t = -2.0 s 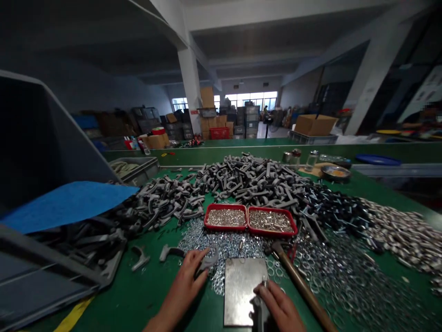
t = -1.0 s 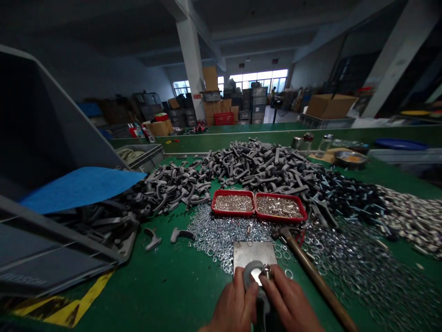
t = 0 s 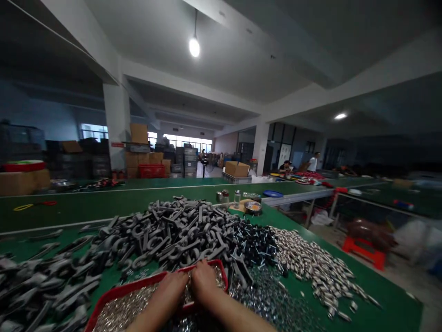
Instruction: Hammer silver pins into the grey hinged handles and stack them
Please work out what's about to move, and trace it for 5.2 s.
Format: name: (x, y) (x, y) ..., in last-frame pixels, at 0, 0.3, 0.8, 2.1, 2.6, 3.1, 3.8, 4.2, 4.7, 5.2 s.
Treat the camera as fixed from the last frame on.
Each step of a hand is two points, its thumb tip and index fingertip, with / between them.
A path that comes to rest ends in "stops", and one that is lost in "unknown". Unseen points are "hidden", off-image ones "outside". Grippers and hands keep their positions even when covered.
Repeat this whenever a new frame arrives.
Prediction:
small red screwdriver: (220, 326) (220, 326) (220, 326) (220, 326) (220, 326) (220, 326) (220, 329) (222, 292) outside outside
left hand: (178, 292)/(186, 289) (179, 284)/(188, 281) (189, 291)/(185, 289) outside outside outside outside outside outside outside
right hand: (189, 280)/(192, 277) (191, 278)/(192, 276) (192, 275)/(193, 273) outside outside outside (232, 315)/(218, 319) (227, 302)/(225, 298) outside outside

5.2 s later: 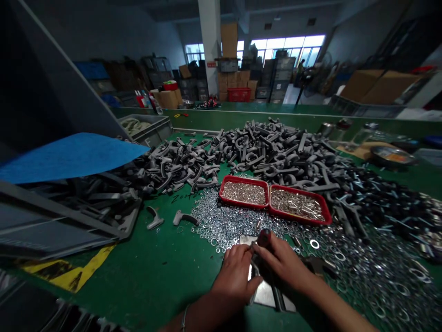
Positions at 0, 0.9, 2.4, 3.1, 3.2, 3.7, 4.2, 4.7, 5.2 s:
grey and black hooked handle: (275, 290) (268, 262) stops
small red screwdriver: (264, 236) hidden hidden hidden hidden hidden (273, 224) stops
left hand: (259, 277)/(258, 253) (240, 190)/(237, 185) (258, 258)/(259, 257) (255, 258)/(259, 254) (251, 237)/(254, 235) (240, 191)/(238, 186) (254, 226)/(252, 228) (260, 236)/(259, 241) (260, 238)/(258, 241)
right hand: (257, 249)/(260, 250) (255, 195)/(258, 196) (253, 195)/(255, 189) (252, 195)/(254, 190) (252, 195)/(254, 190) (258, 193)/(259, 195) (275, 261)/(275, 265) (282, 257)/(282, 263) (276, 254)/(277, 261)

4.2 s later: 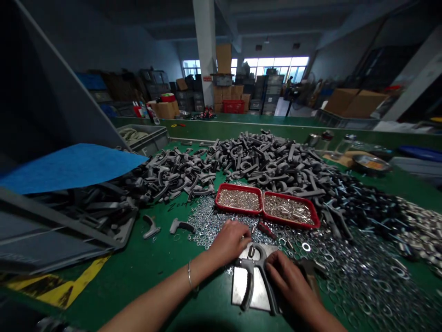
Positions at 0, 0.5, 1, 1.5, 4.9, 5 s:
grey and black hooked handle: (263, 266) (264, 268) (263, 268) (266, 280) (169, 272) (169, 272)
grey and black T-shaped handle: (249, 275) (250, 274) (250, 274) (250, 275) hidden (152, 280)
left hand: (248, 231)/(247, 233) (254, 241)/(253, 246) (254, 243)/(253, 246) (251, 247)/(251, 242) (184, 226)/(175, 223) (193, 219)/(182, 216)
right hand: (269, 265)/(269, 268) (275, 260)/(276, 266) (270, 257)/(271, 264) (257, 263)/(257, 266) (315, 279)/(308, 276) (320, 271)/(315, 267)

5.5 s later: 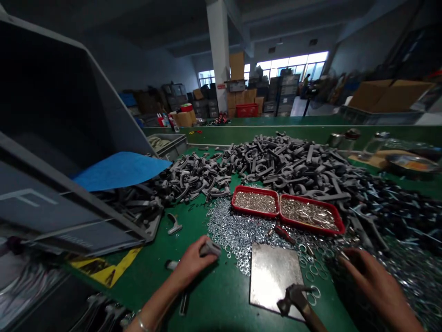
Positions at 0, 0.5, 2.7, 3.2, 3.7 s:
grey and black T-shaped handle: (209, 248) (233, 257) hidden hidden (282, 306)
small silver cylinder: (343, 256) (307, 266) hidden hidden (289, 301)
left hand: (212, 253)/(214, 244) (236, 262)/(237, 264) unknown
right hand: (334, 259)/(336, 255) (317, 272)/(305, 263) unknown

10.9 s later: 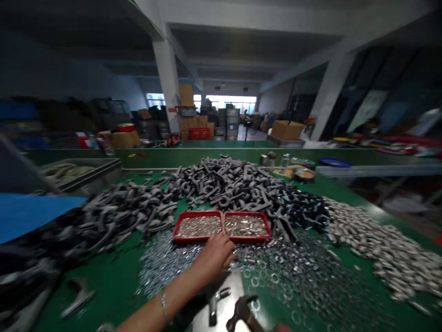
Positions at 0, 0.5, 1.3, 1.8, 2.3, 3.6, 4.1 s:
wooden-handled claw hammer: hidden hidden (261, 309) (251, 297) (237, 284) hidden (254, 282)
left hand: (232, 257)/(233, 255) (231, 227)/(236, 229) (208, 285)/(208, 291) (218, 302)/(218, 279) (210, 325)/(211, 268) (235, 201)/(232, 198) (215, 278)/(220, 282)

